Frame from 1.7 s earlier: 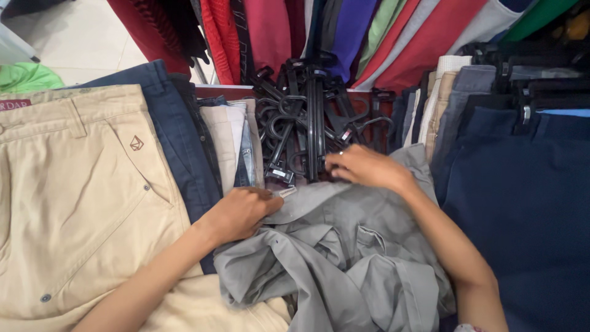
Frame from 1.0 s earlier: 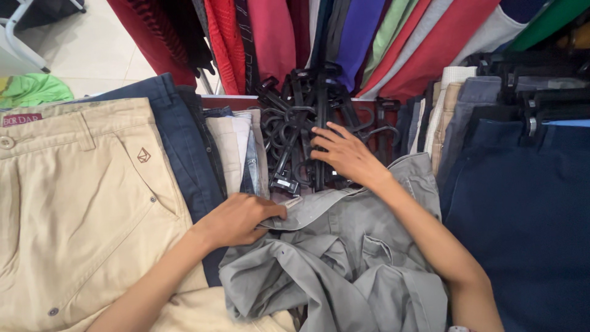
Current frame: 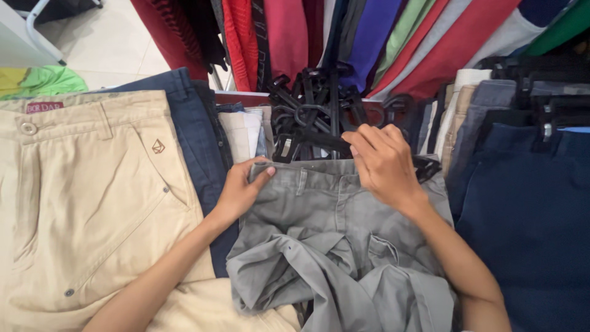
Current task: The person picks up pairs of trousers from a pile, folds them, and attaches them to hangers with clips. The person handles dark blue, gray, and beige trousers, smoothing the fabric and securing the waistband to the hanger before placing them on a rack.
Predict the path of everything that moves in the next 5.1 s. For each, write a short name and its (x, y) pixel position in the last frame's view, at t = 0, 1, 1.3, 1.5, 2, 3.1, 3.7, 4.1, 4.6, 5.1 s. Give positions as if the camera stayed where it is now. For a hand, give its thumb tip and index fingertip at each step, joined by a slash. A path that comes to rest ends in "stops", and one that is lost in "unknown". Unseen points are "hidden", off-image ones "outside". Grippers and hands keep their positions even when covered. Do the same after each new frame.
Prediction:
black clip hanger: (355, 150) (354, 161) (352, 161) (354, 160) (360, 157) (355, 161) (355, 161) (354, 161) (352, 167) (352, 168)
left hand: (274, 170)/(273, 169) (274, 170)/(275, 170) (282, 174)/(279, 173) (283, 175)/(279, 172) (282, 179)/(277, 173) (280, 178)/(279, 175) (281, 179)/(278, 174) (280, 179)/(277, 174) (277, 174)/(273, 172) (277, 172)/(271, 172)
right hand: (355, 148)/(347, 137) (340, 154)/(335, 151) (324, 149)/(326, 142) (294, 150)/(296, 142) (304, 143)/(306, 136) (301, 146)/(304, 142) (304, 146)/(307, 142) (302, 150)/(306, 144) (295, 162)/(299, 159) (292, 162)/(296, 158)

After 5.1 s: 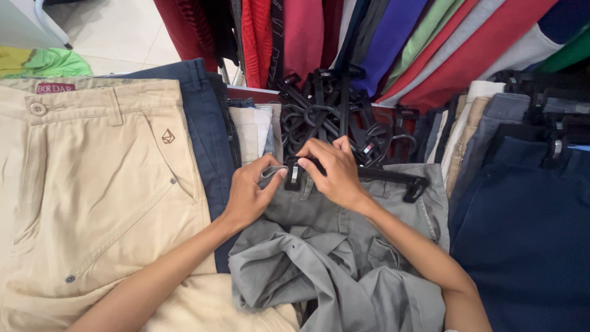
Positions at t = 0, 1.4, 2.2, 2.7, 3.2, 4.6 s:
gray trousers: (341, 240) (351, 255) (366, 257) (370, 260) (372, 257) (376, 259)
black clip hanger: (360, 172) (359, 165) (366, 178) (364, 184) (377, 163) (372, 170)
left hand: (284, 171)/(277, 171) (297, 162)/(289, 147) (427, 203)/(423, 189) (428, 227)/(427, 220) (446, 165)/(446, 158) (446, 180)/(445, 175)
right hand: (299, 162)/(304, 159) (450, 188)/(443, 172) (453, 186)/(444, 169) (439, 185)/(441, 173) (452, 194)/(457, 188) (452, 193)/(460, 189)

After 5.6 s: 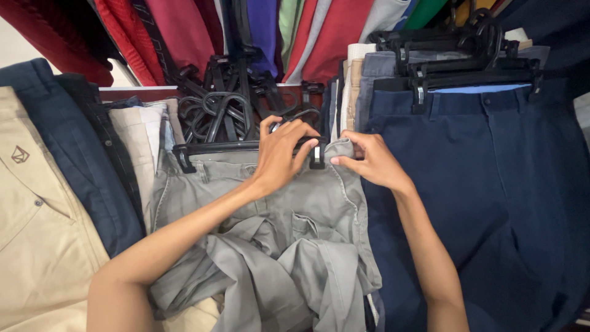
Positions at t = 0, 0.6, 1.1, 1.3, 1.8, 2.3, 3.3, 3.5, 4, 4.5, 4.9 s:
gray trousers: (265, 229) (261, 235) (258, 236) (255, 238) (257, 241) (254, 235) (258, 228) (256, 227) (258, 224) (260, 223) (262, 218)
left hand: (315, 142)/(313, 137) (241, 150)/(244, 129) (194, 198)/(189, 186) (224, 249)/(220, 233) (227, 317)/(247, 298) (198, 193)/(198, 192) (183, 246)/(210, 207) (178, 255)/(196, 233) (188, 202)/(181, 188) (189, 202)/(164, 168) (206, 214)/(166, 170)
right hand: (333, 160)/(340, 150) (331, 158)/(337, 144) (324, 148)/(328, 135) (316, 171)/(314, 153) (339, 279)/(315, 269) (321, 195)/(325, 183) (331, 269)/(302, 242) (339, 251)/(322, 240) (324, 163)/(323, 173) (299, 229)/(298, 168) (316, 190)/(344, 144)

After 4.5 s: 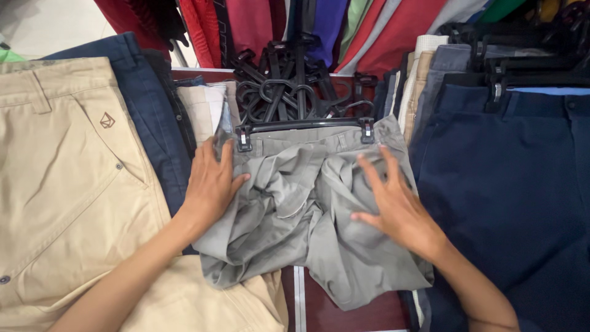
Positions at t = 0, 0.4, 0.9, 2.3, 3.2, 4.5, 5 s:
gray trousers: (313, 205) (314, 201) (318, 202) (383, 248) outside (585, 168) outside
black clip hanger: (305, 124) (305, 124) (308, 123) (363, 154) outside outside outside
left hand: (247, 176)/(229, 141) (262, 189)/(230, 143) (261, 187)/(241, 158) (293, 216)/(294, 194) (502, 269)/(477, 222) (562, 110)/(547, 101) (546, 164)/(536, 101)
right hand: (352, 216)/(361, 155) (371, 180)/(408, 137) (375, 173)/(392, 138) (481, 193)/(474, 183) outside outside outside

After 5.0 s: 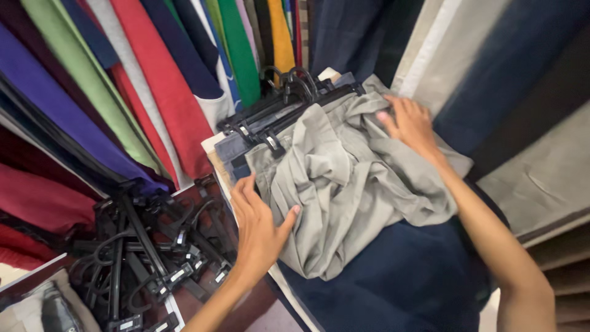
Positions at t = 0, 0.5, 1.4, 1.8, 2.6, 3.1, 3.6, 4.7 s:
gray trousers: (350, 175) (353, 171) (386, 166) (379, 156) (383, 155) (385, 161) (386, 165) (366, 183)
left hand: (299, 208)/(256, 178) (299, 216)/(270, 177) (434, 225)/(450, 211) (426, 225)/(437, 221) (446, 243)/(470, 230) (450, 244)/(463, 242) (447, 245)/(457, 244) (306, 231)/(278, 203)
right hand: (378, 118)/(386, 95) (438, 135)/(469, 106) outside outside/(564, 331) outside (519, 259)/(522, 262) (587, 239)/(585, 242) (466, 211)/(474, 203)

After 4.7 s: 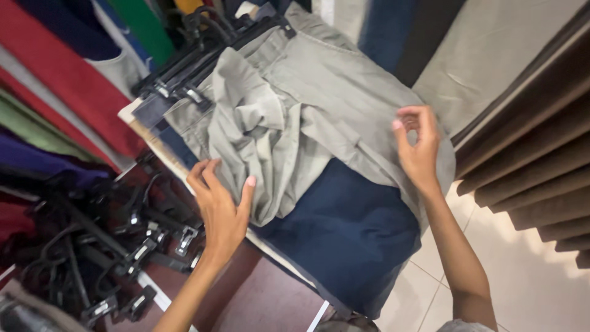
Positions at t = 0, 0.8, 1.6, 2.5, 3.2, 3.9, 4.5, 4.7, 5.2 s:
gray trousers: (304, 120) (301, 142) (307, 145) (317, 150) (316, 151) (315, 154) (307, 163) (306, 159) (306, 156)
left hand: (252, 179)/(217, 159) (352, 245)/(346, 192) (304, 223)/(299, 187) (305, 234)/(313, 222) (321, 255)/(321, 249) (302, 258)/(303, 255) (221, 179)/(206, 160) (230, 176)/(204, 149) (212, 174)/(182, 141)
right hand: (396, 123)/(401, 113) (378, 176)/(373, 143) (407, 185)/(418, 169) (395, 228)/(397, 215) (410, 185)/(406, 189) (392, 196)/(407, 192) (327, 155)/(344, 146) (301, 131)/(322, 116) (289, 99)/(300, 98)

